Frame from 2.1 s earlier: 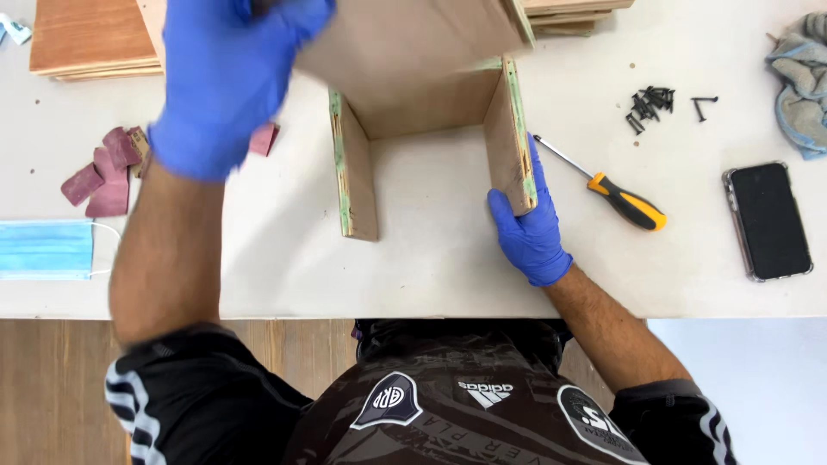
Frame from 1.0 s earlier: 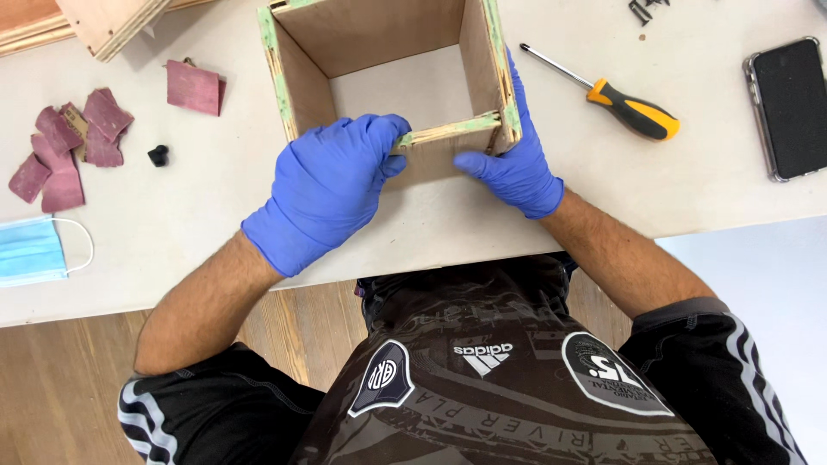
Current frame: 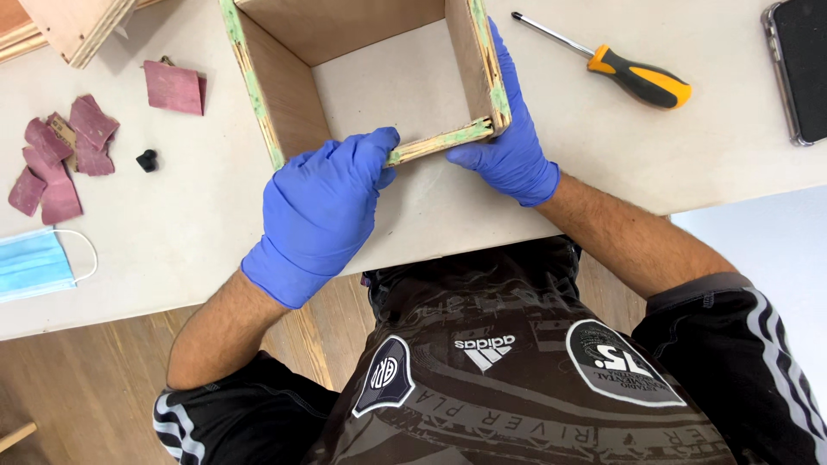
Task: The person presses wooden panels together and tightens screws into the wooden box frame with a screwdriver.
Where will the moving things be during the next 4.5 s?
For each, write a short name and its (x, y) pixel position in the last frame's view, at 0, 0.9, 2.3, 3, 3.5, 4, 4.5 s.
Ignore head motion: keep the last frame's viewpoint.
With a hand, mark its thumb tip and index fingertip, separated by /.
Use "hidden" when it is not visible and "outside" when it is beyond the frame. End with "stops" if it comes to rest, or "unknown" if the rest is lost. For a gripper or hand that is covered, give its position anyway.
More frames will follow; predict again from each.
plywood panel: (403, 154) (328, 176) (332, 175) stops
three-sided wooden box frame: (355, 26) (340, 40) (300, 91) (307, 86) (304, 80) (307, 78) (316, 69)
left hand: (378, 164)/(392, 141) (443, 147)/(457, 121) (492, 150)/(482, 73) (481, 142)/(509, 80) (501, 149)/(505, 78) (496, 157)/(489, 63) (489, 126)/(482, 52)
right hand: (446, 150)/(493, 36) (497, 102)/(485, 24) (497, 109)/(487, 48) (531, 89)/(480, 47) (523, 88)/(475, 48) (498, 86)/(482, 33) (508, 74)/(468, 14)

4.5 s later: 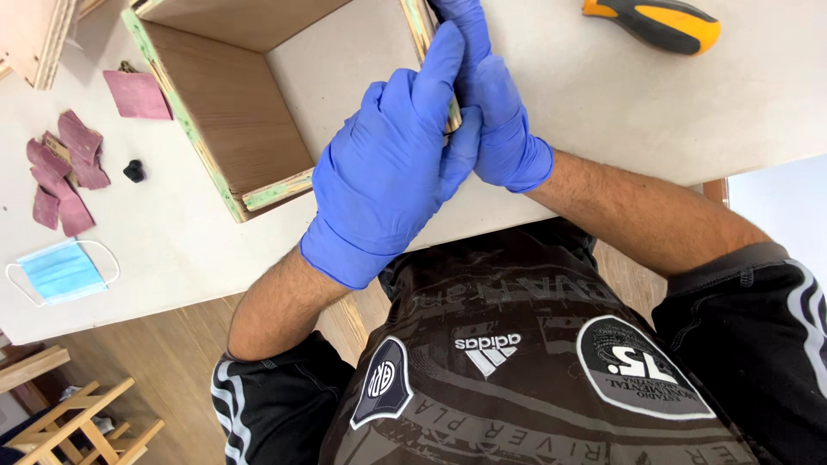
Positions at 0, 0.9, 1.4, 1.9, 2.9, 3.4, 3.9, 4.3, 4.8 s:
plywood panel: (297, 185) (271, 191) (246, 185) (258, 197) (266, 192) (266, 188) (276, 183) stops
three-sided wooden box frame: (252, 78) (245, 70) (241, 40) (238, 51) (250, 52) (258, 43) (278, 43) (284, 37) (275, 43)
left hand: (472, 114)/(451, 28) (436, 148)/(418, 47) (440, 146)/(424, 24) (461, 148)/(437, 28) (455, 132)/(443, 34) (450, 137)/(445, 38) (450, 139)/(448, 42) (457, 132)/(446, 39) (463, 138)/(448, 42)
right hand: (480, 56)/outside (410, 28)/outside (435, 13)/outside (441, 33)/outside unknown

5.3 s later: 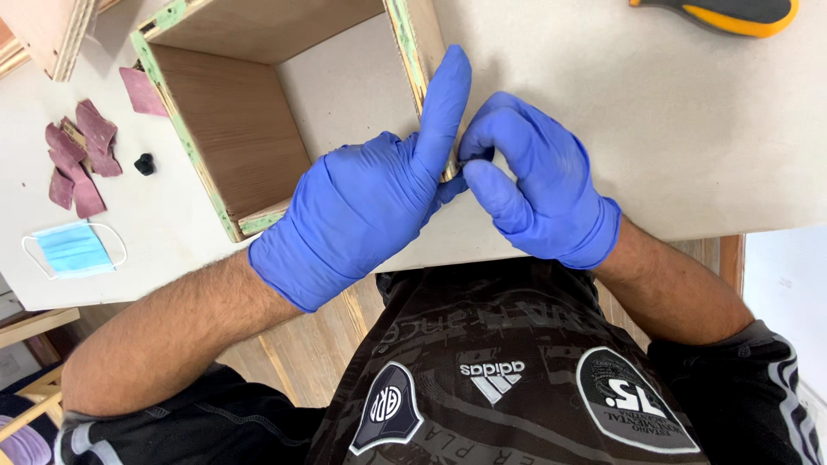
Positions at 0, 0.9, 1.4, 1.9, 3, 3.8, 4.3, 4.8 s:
plywood panel: (267, 218) (267, 219) (270, 220) (271, 224) (272, 223) (280, 219) (283, 216) (286, 216)
three-sided wooden box frame: (261, 78) (263, 83) (266, 85) (272, 83) (267, 81) (242, 100) stops
orange and black screwdriver: (691, 6) (691, 6) (707, 119) (714, 167) (694, 88) (706, 92) (710, 112) (714, 100)
black screw: (460, 164) (463, 163) (464, 162) (464, 162) (469, 162) (450, 178) (462, 172) (437, 185)

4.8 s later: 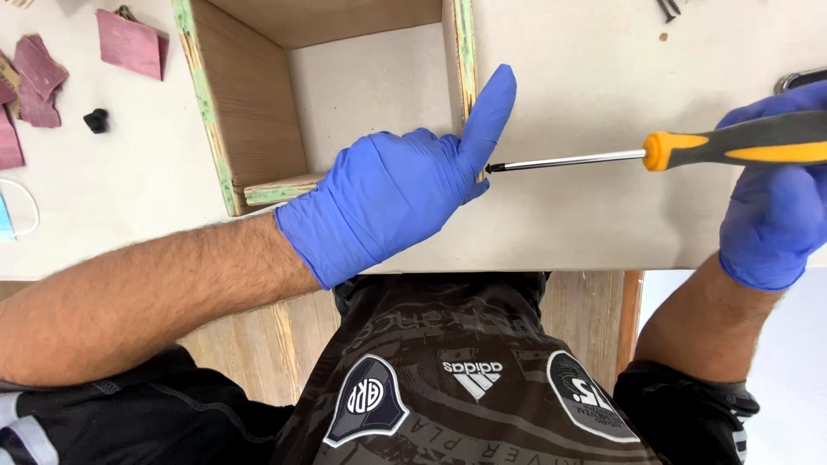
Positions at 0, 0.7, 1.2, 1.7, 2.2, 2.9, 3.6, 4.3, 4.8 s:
plywood panel: (295, 189) (294, 192) (294, 192) (290, 188) (291, 202) (349, 188) (423, 169) (525, 131) (490, 166)
three-sided wooden box frame: (274, 62) (272, 69) (273, 72) (272, 69) (273, 91) (296, 63) (488, 90) (367, 77) (375, 69)
orange and black screwdriver: (672, 150) (659, 148) (661, 137) (652, 152) (700, 129) (595, 110) (643, 140) stops
left hand: (476, 180)/(504, 91) (472, 179)/(499, 95) (474, 180)/(500, 94) (472, 178)/(496, 92) (467, 186)/(480, 95) (255, 221)/(288, 110) (379, 229)/(333, 156) (433, 209)/(466, 148) (451, 216)/(475, 165)
right hand: (812, 195)/(732, 142) (771, 141)/(750, 112) (760, 111)/(735, 107) (765, 135)/(744, 126) (782, 122)/(781, 118) (606, 147)/(649, 117) (549, 117)/(526, 57) unknown

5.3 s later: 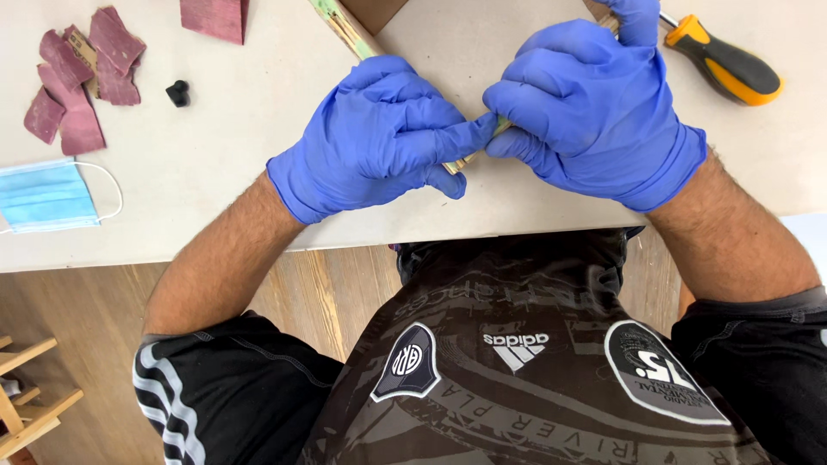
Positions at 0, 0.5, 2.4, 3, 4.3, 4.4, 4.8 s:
plywood panel: (501, 125) (541, 125) outside outside outside stops
three-sided wooden box frame: (362, 19) outside outside (258, 7) outside stops
black screw: hidden hidden hidden outside (512, 85) stops
left hand: (473, 183)/(490, 129) (491, 207)/(510, 151) (593, 134)/(570, 57) (499, 108)/(469, 50) (500, 120)/(498, 67) (499, 119)/(504, 64) (497, 114)/(503, 63)
right hand: (492, 141)/(498, 93) (559, 165)/(538, 70) outside outside (531, 90)/(513, 77) stops

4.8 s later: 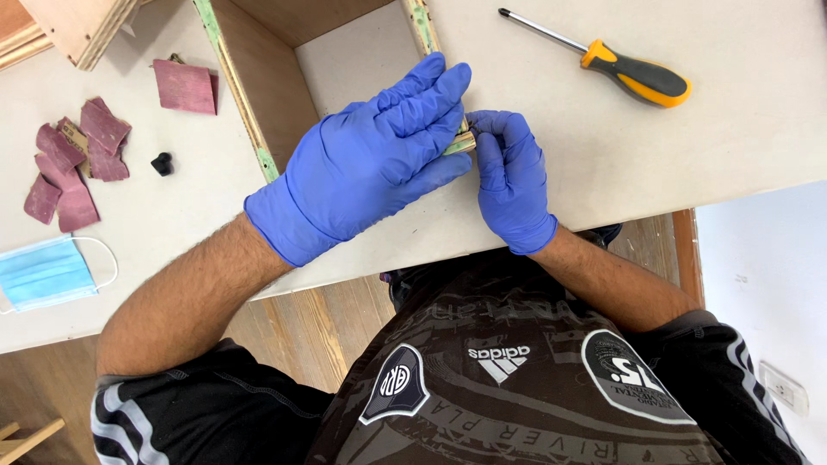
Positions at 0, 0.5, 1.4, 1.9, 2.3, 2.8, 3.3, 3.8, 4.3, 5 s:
plywood panel: (421, 26) (422, 34) (429, 34) (428, 31) (429, 28) (429, 27) (428, 30) (431, 30) (426, 13) outside
three-sided wooden box frame: (266, 75) (269, 79) (275, 77) (273, 72) (274, 73) (272, 74) (272, 77) (274, 74) (266, 66) (231, 48)
black screw: (472, 127) hidden hidden (508, 134) (482, 147) (479, 153) (477, 159) (479, 156) (477, 152) hidden
left hand: (461, 155)/(462, 113) (461, 157)/(463, 111) (464, 154)/(471, 110) (464, 156)/(464, 116) (467, 150)/(466, 109) (465, 149)/(469, 105) (464, 151)/(467, 107) (465, 153)/(471, 104) (469, 156)/(471, 104) (412, 132)/(428, 84)
right hand: (488, 134)/(475, 123) (482, 137)/(470, 131) (475, 132)/(474, 135) (508, 151)/(517, 105) (483, 167)/(496, 159) (530, 129)/(517, 128) (494, 185)/(487, 161) (497, 176)/(508, 165) (485, 173)/(497, 162) (437, 163)/(448, 97)

